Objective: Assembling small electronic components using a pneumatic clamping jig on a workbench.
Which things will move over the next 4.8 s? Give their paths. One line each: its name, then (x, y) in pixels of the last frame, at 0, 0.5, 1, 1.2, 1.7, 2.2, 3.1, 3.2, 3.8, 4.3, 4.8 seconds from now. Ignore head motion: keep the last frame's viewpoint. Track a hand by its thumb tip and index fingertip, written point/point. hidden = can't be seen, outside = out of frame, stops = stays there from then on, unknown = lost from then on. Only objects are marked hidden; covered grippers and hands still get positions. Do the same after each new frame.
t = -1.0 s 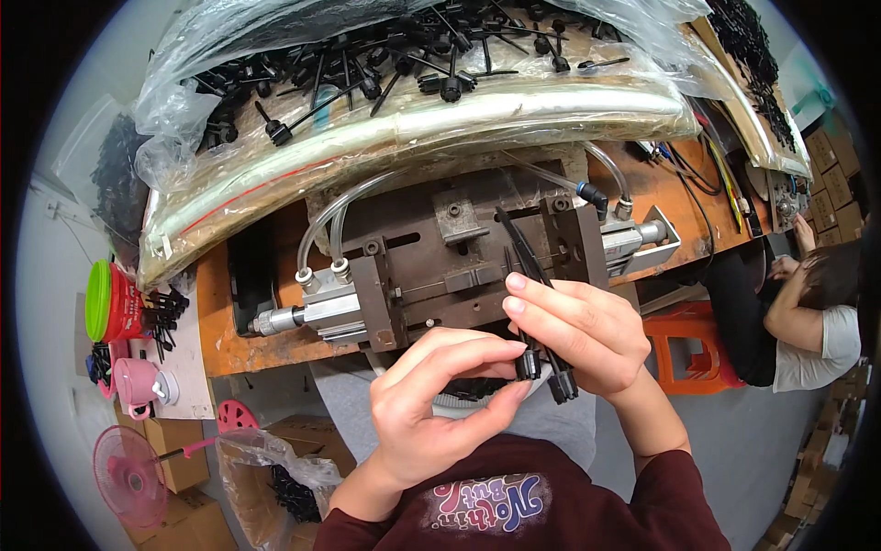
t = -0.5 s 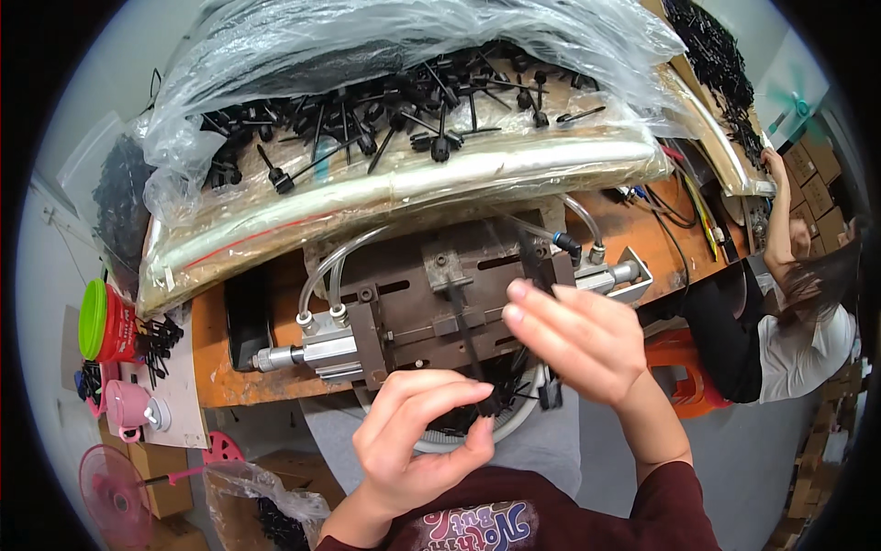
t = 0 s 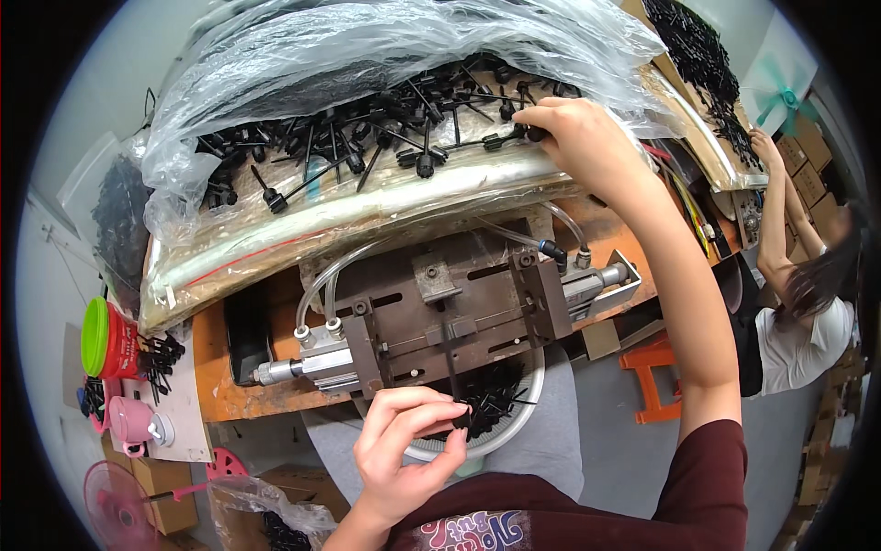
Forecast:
black plastic stem with knob head: (453, 375) (462, 378) (454, 335) (453, 333) (451, 331) (457, 348) hidden hidden hidden hidden hidden
black plastic stem with knob head: hidden (530, 118) (562, 192) (567, 230) (547, 298) (492, 347) (457, 329) (443, 332) (434, 327) (437, 329) (441, 330)
black plastic stem with knob head: (537, 132) (548, 121) (567, 186) (574, 226) (558, 291) (511, 347) (519, 347) (516, 340) (506, 344) stops
left hand: (459, 428)/(454, 407) (475, 425)/(468, 405) (466, 392)/(463, 374) (464, 388)/(462, 370) (467, 392)/(464, 372) (507, 425)/(486, 390) (475, 386)/(465, 368) (468, 384)/(457, 367) (449, 383)/(448, 356) (450, 380)/(450, 355) (461, 384)/(455, 367)
right hand: (551, 136)/(522, 114) (546, 120)/(533, 105) (582, 225)/(547, 204) (583, 269)/(551, 248) (551, 334)/(531, 310) (499, 390)/(488, 359) (520, 380)/(521, 353) (510, 386)/(509, 356) (502, 400)/(506, 364) unknown

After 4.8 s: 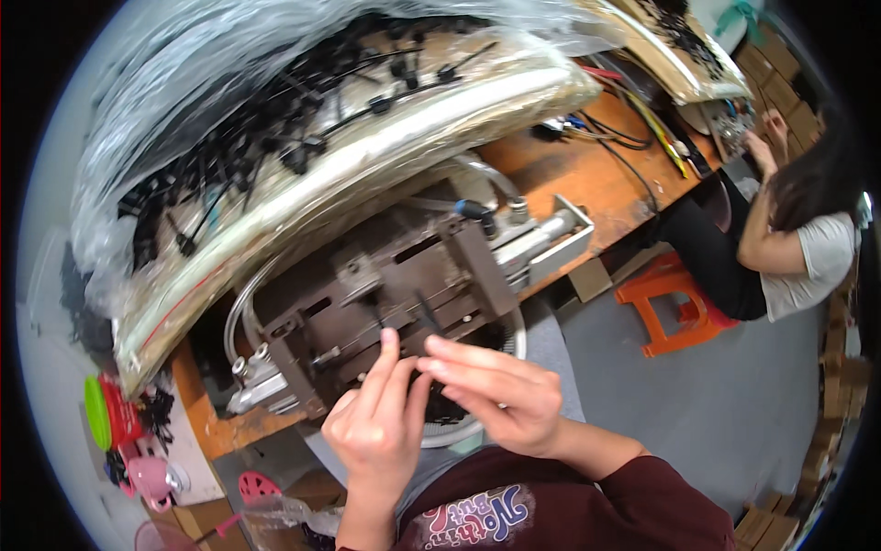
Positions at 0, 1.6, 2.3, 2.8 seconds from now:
black plastic stem with knob head: (439, 335) (468, 353) (437, 383) (455, 364)
left hand: (419, 378)/(405, 362) (412, 377)/(408, 361) (422, 422)/(414, 402) (399, 414)/(389, 401)
right hand: (452, 388)/(438, 361) (439, 425)/(458, 401) (424, 429)/(439, 414) (457, 415)/(464, 396)

